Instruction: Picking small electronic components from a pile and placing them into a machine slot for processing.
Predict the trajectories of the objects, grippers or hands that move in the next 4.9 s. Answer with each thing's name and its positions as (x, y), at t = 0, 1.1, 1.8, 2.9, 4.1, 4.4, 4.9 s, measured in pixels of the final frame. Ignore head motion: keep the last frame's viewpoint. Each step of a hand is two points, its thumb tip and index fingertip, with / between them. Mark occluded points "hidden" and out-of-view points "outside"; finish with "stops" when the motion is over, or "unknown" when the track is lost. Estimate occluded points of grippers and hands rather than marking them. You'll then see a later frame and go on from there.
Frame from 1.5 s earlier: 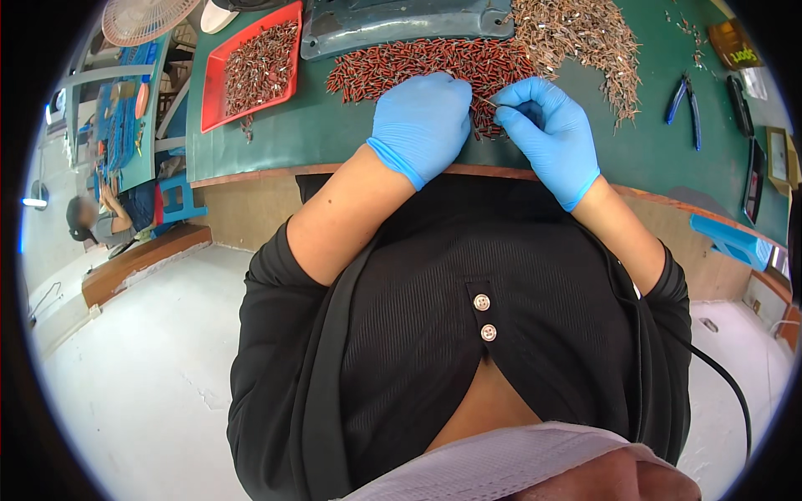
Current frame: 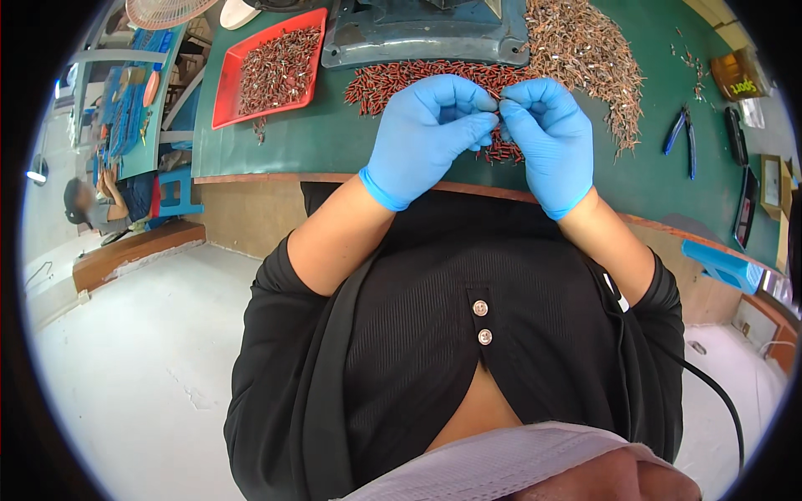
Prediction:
small metal clip: (500, 99) outside outside hidden hidden hidden hidden
small red cylindrical component: (496, 111) outside outside hidden hidden hidden hidden
left hand: (491, 121)/(493, 105) outside outside (362, 51)/(355, 43) (513, 127)/(514, 108) (513, 128)/(513, 121) (489, 138)/(494, 129)
right hand: (503, 108)/(504, 94) outside outside (583, 117)/(589, 115) (557, 122)/(557, 117) (535, 129)/(533, 118) (533, 140)/(534, 129)

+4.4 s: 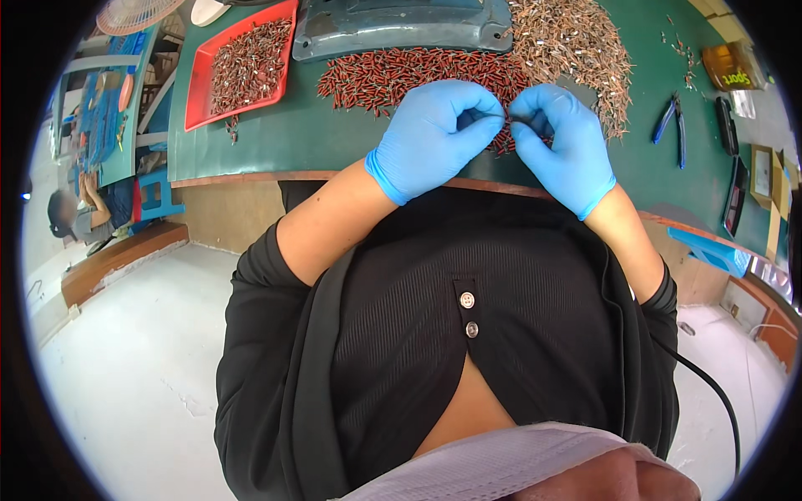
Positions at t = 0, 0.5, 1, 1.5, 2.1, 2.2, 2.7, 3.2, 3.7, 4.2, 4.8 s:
small metal clip: (509, 119) (509, 135) (516, 139) (519, 139) (481, 139) (477, 132) (460, 92) outside outside outside hidden
small red cylindrical component: hidden hidden hidden hidden (463, 137) (467, 137) (453, 118) outside outside outside outside
left hand: (496, 128)/(496, 120) (469, 138)/(475, 128) (471, 155)/(471, 152) (452, 146)/(450, 142) (460, 148)/(452, 140) (464, 149)/(458, 141) (449, 131)/(446, 111) (362, 3)/outside outside outside outside
right hand: (520, 128)/(518, 116) (518, 141)/(519, 130) (527, 147)/(528, 136) (531, 146)/(531, 136) (495, 143)/(493, 131) (489, 141)/(486, 126) (459, 101)/(464, 93) outside outside outside outside

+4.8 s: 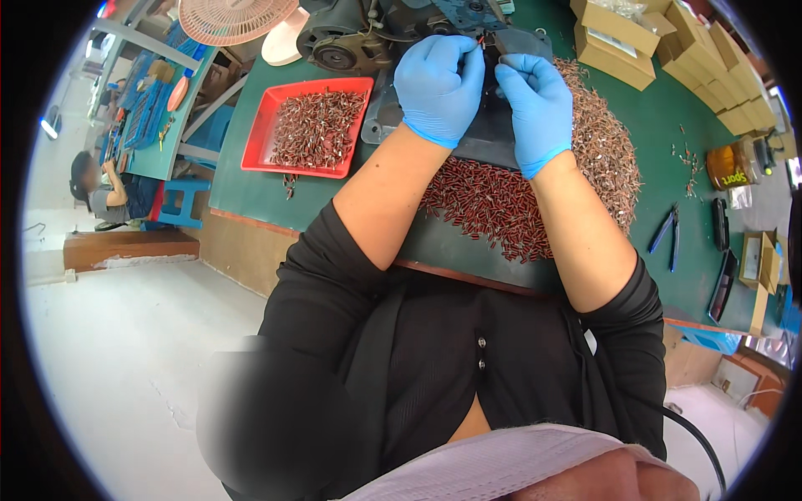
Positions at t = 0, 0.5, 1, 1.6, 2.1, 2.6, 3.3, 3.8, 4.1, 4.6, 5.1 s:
small metal clip: hidden hidden hidden hidden hidden hidden (537, 268) (533, 265) (529, 263) (529, 265) (525, 255)
left hand: (473, 49)/(470, 47) (473, 52)/(470, 50) (458, 111)/(455, 111) (415, 171)/(411, 165) (459, 203)/(460, 197) (490, 223)/(496, 214) (526, 273)/(530, 266) (509, 252)/(512, 248) (486, 253)/(487, 248) (493, 255)/(493, 251) (507, 252)/(510, 240)
right hand: (497, 69)/(501, 59) (509, 102)/(507, 96) (591, 195)/(586, 187) (597, 221)/(598, 212) (579, 234)/(582, 226) (578, 233)/(580, 222) (538, 278)/(539, 259) (536, 270)/(535, 262) (535, 268)/(533, 262) (533, 271)/(531, 264) (531, 263)/(528, 254)

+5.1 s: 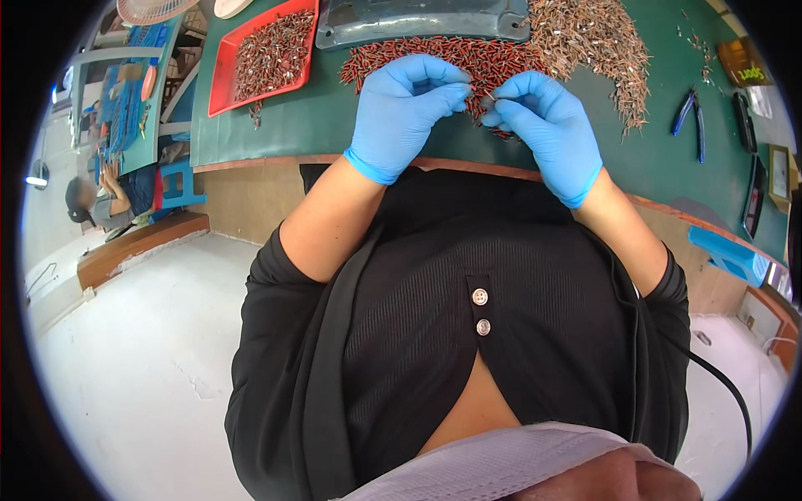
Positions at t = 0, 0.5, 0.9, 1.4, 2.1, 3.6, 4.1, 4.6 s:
small metal clip: (491, 96) (482, 88) (451, 26) outside outside hidden hidden hidden
small red cylindrical component: (471, 86) (476, 95) (419, 25) outside outside hidden hidden hidden
left hand: (463, 93)/(465, 80) (471, 104)/(469, 91) (411, 35)/(408, 27) outside outside (297, 42)/(290, 37) (387, 40)/(384, 30) (492, 107)/(495, 94)
right hand: (501, 105)/(496, 97) (488, 97)/(486, 85) (459, 38)/(460, 31) outside outside (578, 84)/(583, 80) (567, 85)/(570, 80) (512, 105)/(509, 87)

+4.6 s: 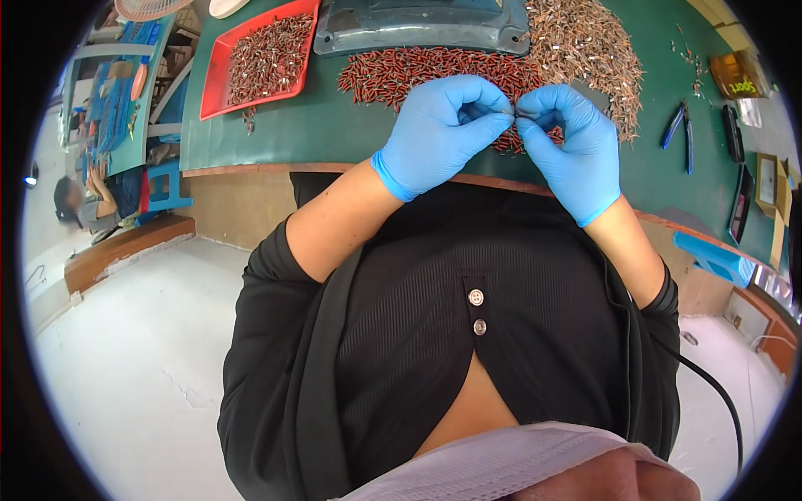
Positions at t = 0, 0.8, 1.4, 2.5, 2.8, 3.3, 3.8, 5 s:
small metal clip: (516, 115) (534, 118) (512, 120) (474, 84) (454, 66) (437, 30) outside outside
small red cylindrical component: hidden hidden hidden (468, 97) (449, 84) (437, 49) outside outside
left hand: (503, 126)/(506, 112) (488, 133)/(486, 125) (496, 136)/(497, 123) (454, 98)/(459, 88) (433, 87)/(437, 74) (433, 65)/(427, 47) outside outside
right hand: (523, 125)/(521, 106) (539, 125)/(536, 115) (522, 127)/(522, 117) (480, 93)/(479, 83) (461, 76)/(463, 66) (447, 38)/(448, 32) outside outside

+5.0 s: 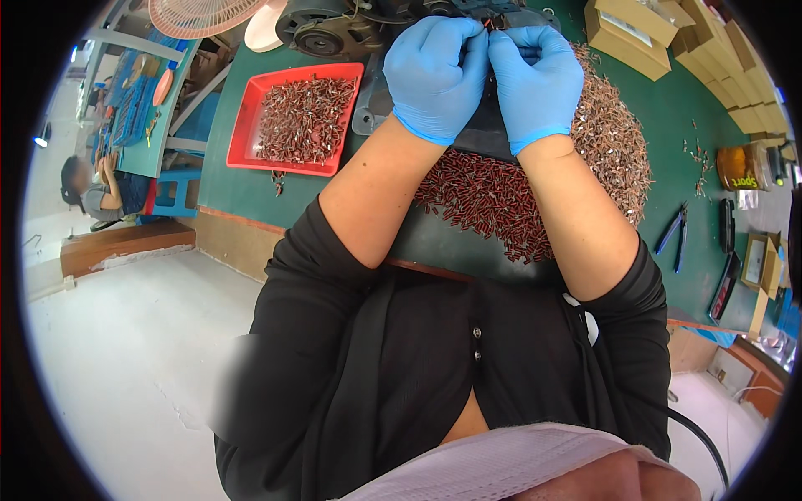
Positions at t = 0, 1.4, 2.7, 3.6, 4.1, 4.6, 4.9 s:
small metal clip: hidden hidden (557, 280) (563, 276) (544, 283) (579, 249) (581, 254)
left hand: (478, 32)/(477, 29) (473, 202)/(469, 187) (549, 291)/(551, 279) (526, 288)/(530, 282) (529, 273)/(527, 268) (524, 277)/(526, 272) (526, 280)/(526, 275)
right hand: (492, 38)/(500, 39) (597, 237)/(601, 231) (556, 288)/(559, 271) (564, 282)/(563, 273) (555, 291)/(557, 283) (581, 258)/(584, 248) (583, 262)/(587, 252)

